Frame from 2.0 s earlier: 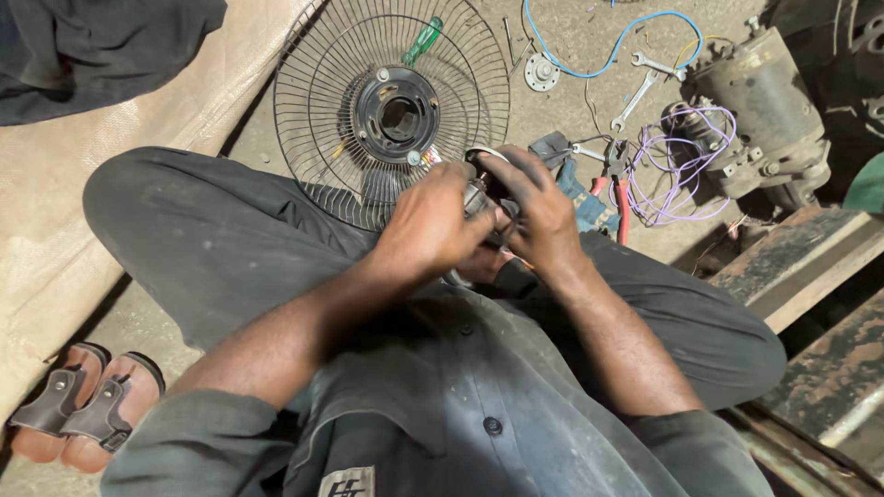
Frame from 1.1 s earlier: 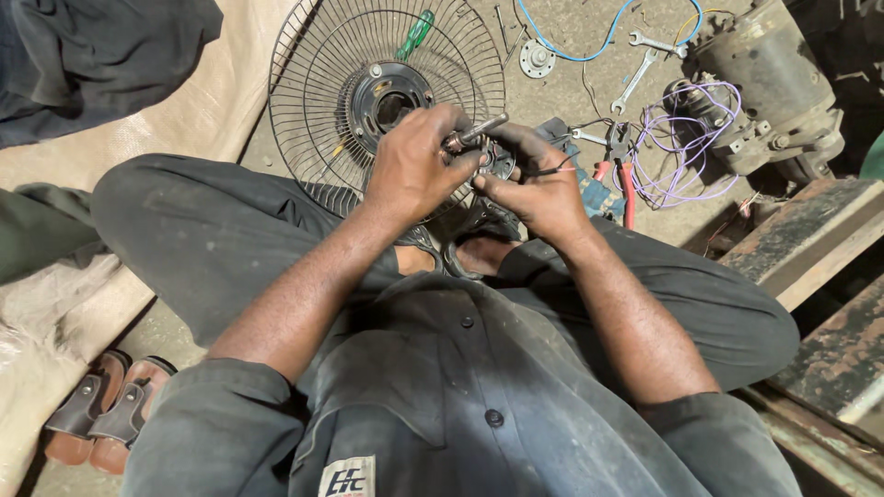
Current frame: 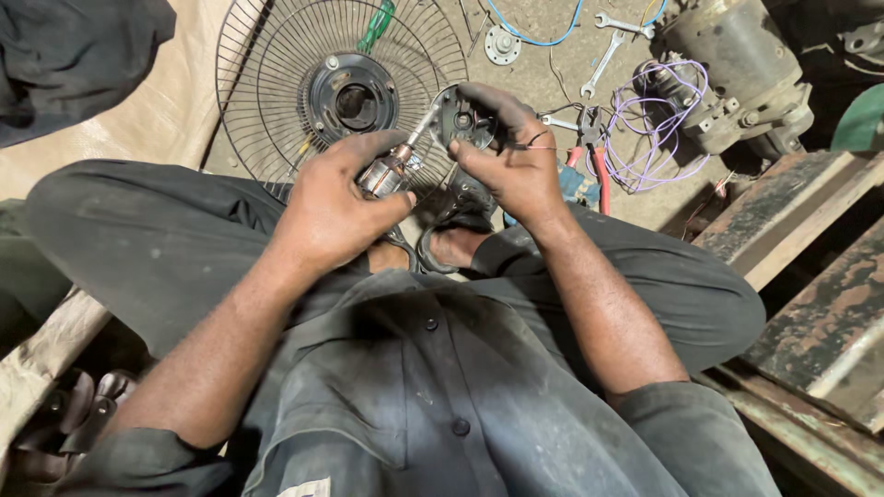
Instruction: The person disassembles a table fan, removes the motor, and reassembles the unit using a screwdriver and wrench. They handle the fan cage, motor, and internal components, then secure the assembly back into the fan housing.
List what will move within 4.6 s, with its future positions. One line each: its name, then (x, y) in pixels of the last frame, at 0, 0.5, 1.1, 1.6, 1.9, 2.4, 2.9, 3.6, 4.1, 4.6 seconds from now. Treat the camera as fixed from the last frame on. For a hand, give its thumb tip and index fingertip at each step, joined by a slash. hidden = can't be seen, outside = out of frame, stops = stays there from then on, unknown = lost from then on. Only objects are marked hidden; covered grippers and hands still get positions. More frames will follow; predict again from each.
motor rotor with copper windings: (387, 173) (440, 166) (439, 149) (441, 138) (435, 134) (432, 121) (422, 128) (425, 124) (437, 94) (425, 110)
white motor end cap with black cable: (467, 121) (458, 130) (460, 124) (460, 121) (458, 118) (461, 121) (444, 133) (449, 122) (465, 110) (456, 122)
left hand: (404, 199)/(390, 137) (434, 205)/(424, 161) (439, 182)/(429, 141) (448, 163)/(436, 108) (446, 147)/(423, 111) (426, 157)/(433, 98) (433, 125)/(420, 108) (434, 122)/(432, 105) (434, 144)/(415, 96) (433, 152)/(417, 108)
right hand: (454, 147)/(464, 89) (453, 154)/(458, 103) (452, 145)/(460, 97) (451, 152)/(455, 94) (449, 148)/(457, 90) (442, 167)/(464, 79) (435, 167)/(450, 105) (430, 169)/(447, 101) (455, 151)/(474, 70) (448, 165)/(463, 84)

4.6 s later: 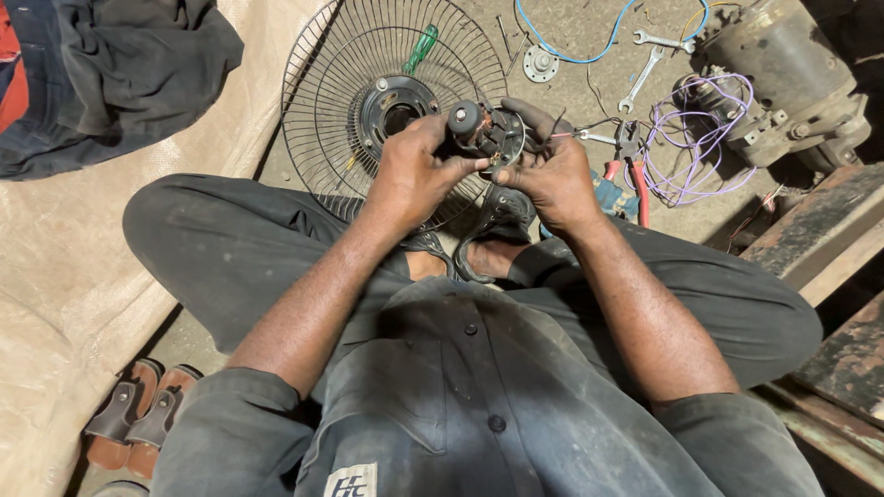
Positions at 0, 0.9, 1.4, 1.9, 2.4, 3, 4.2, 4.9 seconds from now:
wire fan cage with black motor housing: (396, 116) (396, 116) (396, 116) (396, 116) (396, 116) (396, 116) (457, 198) (466, 218)
motor rotor with copper windings: (472, 127) (466, 129) (465, 139) (444, 139) (426, 210) (418, 207) (495, 157) (475, 209)
white motor end cap with black cable: (501, 138) (497, 138) (498, 141) (493, 144) (463, 208) (450, 212) (542, 144) (504, 200)
left hand: (480, 166)/(466, 125) (480, 173)/(471, 76) (470, 177)/(470, 85) (465, 152)/(444, 87) (428, 206)/(431, 189) (419, 212)/(426, 192) (314, 111)/(320, 81) (352, 109)/(352, 118)
right hand: (494, 178)/(508, 103) (486, 178)/(506, 103) (483, 188)/(506, 106) (473, 186)/(505, 112) (465, 231)/(470, 209) (459, 221)/(453, 200) (600, 151)/(604, 142) (518, 206)/(544, 191)

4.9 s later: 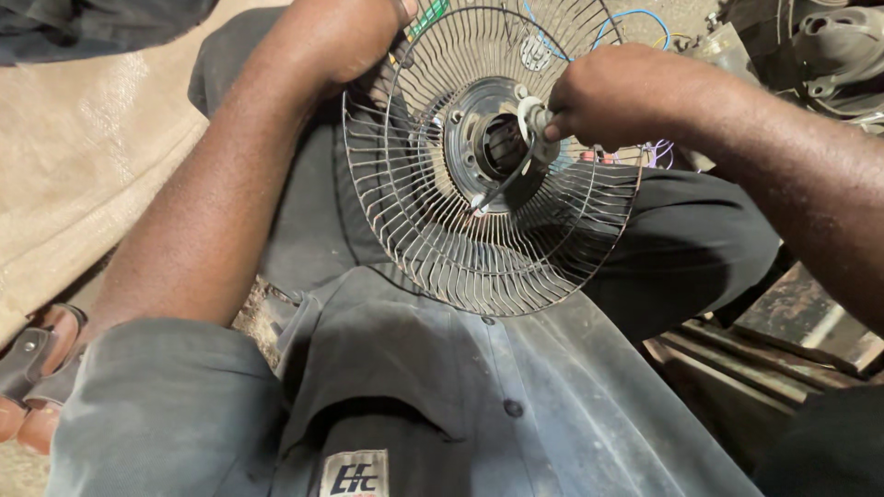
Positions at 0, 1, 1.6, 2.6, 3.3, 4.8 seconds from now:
wire fan cage with black motor housing: (497, 145) (492, 146) (497, 117) (516, 127) (400, 64) (431, 66)
white motor end cap with black cable: (536, 131) (500, 145) (509, 113) (535, 119) (448, 57) hidden
left hand: (416, 7)/(404, 26) (419, 18)/(404, 19) outside outside outside (548, 54)/(545, 44)
right hand: (552, 134)/(572, 127) (530, 155)/(544, 154) (506, 179)/(541, 90) (522, 160)/(554, 84) (404, 185)/(435, 88) (511, 139)/(497, 142)

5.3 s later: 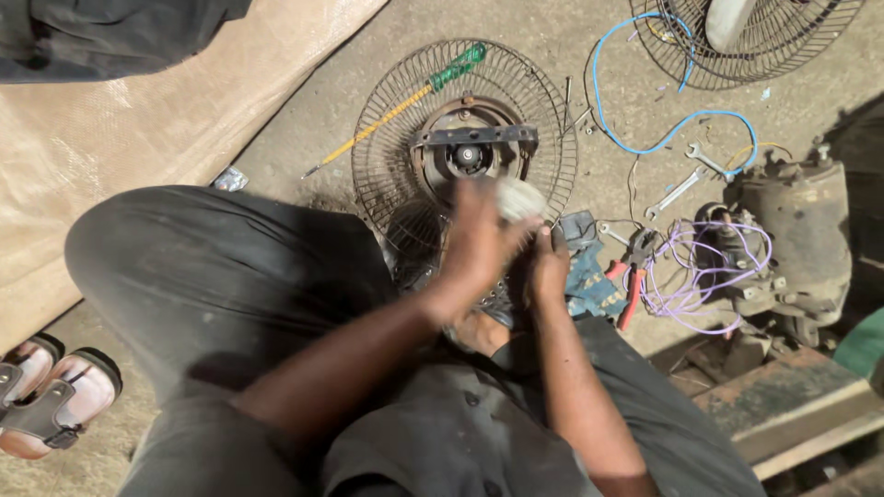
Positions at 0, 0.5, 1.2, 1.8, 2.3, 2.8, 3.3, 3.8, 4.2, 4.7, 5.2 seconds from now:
wire fan cage with black motor housing: (467, 149) (463, 154) (501, 165) (542, 384) (540, 388) (567, 397) (580, 378) (571, 376) (563, 370) (554, 365) (577, 392)
round white motor cover with holes: (519, 202) (486, 160) (517, 290) outside outside outside outside outside outside outside outside
left hand: (535, 224)/(504, 175) (489, 165)/(468, 136) (511, 228)/(522, 202) outside outside outside outside outside outside outside outside
right hand: (550, 231)/(535, 218) (529, 237)/(551, 218) (546, 263)/(535, 256) (553, 358)/(539, 336) (519, 374)/(515, 350) (507, 374)/(510, 348) (510, 405)/(513, 383) (506, 410)/(509, 387) (502, 412)/(504, 389) (497, 406)/(502, 383) (511, 416)/(510, 393)

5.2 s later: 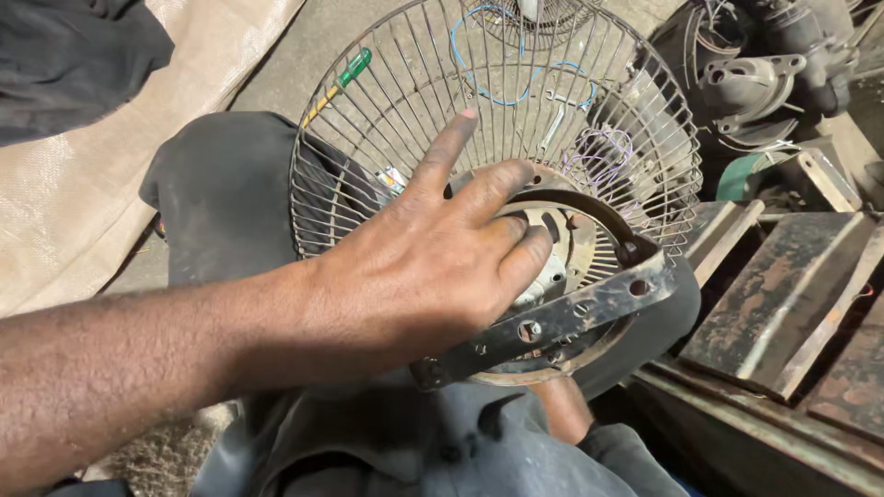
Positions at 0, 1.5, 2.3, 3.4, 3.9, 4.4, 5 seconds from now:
wire fan cage with black motor housing: (518, 246) (434, 155) (402, 162) (442, 158) (431, 162) stops
round white motor cover with holes: (536, 276) hidden hidden (419, 139) (418, 157) (424, 158) (431, 161)
left hand: (478, 272)/(521, 228) (406, 159)/(411, 146) (371, 163)/(365, 133) (430, 145)/(394, 102) (449, 73)/(436, 57) (422, 17)/(414, 10) (427, 102)/(428, 95)
right hand: (491, 336)/(482, 312) (450, 189)/(467, 146) (418, 185)/(409, 161) (480, 166)/(443, 152) (473, 174)/(433, 170) (467, 162)/(420, 161) (467, 162)/(427, 151)

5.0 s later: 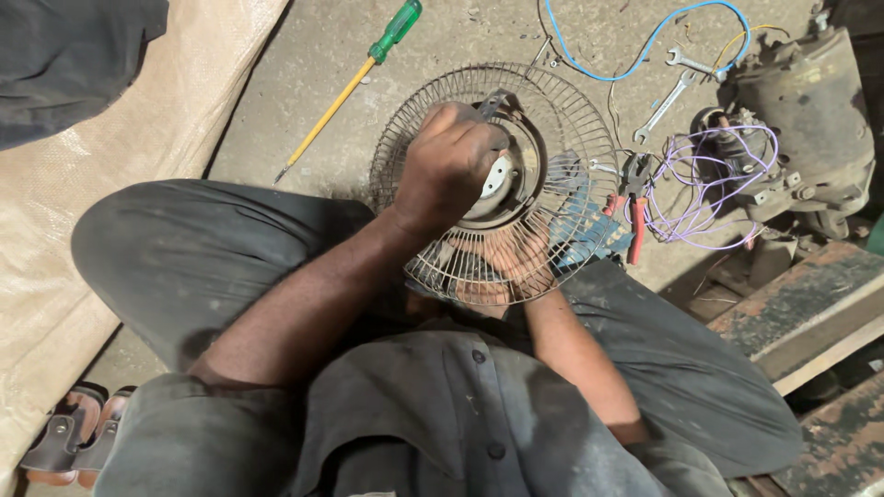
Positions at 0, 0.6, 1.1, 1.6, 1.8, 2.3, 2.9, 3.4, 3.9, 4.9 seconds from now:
wire fan cage with black motor housing: (490, 179) (492, 177) (499, 182) (459, 177) (330, 253) (388, 356) (638, 385) stops
white motor end cap with black cable: hidden hidden hidden hidden (377, 280) (398, 364) (632, 395) (635, 390) stops
left hand: (491, 149)/(494, 142) (487, 155)/(492, 149) (509, 191)/(502, 140) (416, 159)/(396, 122) (279, 261)/(286, 178) (367, 359)/(441, 307) (625, 296)/(664, 309) (622, 288)/(666, 305) (602, 282)/(653, 303) (610, 274)/(671, 305)
right hand: (537, 186)/(487, 166) (531, 187)/(489, 165) (521, 192)/(484, 180) (466, 231)/(445, 186) (378, 368)/(395, 255) outside (599, 448)/(713, 414) (602, 430)/(704, 406) (599, 427)/(701, 406) (593, 423)/(698, 402)

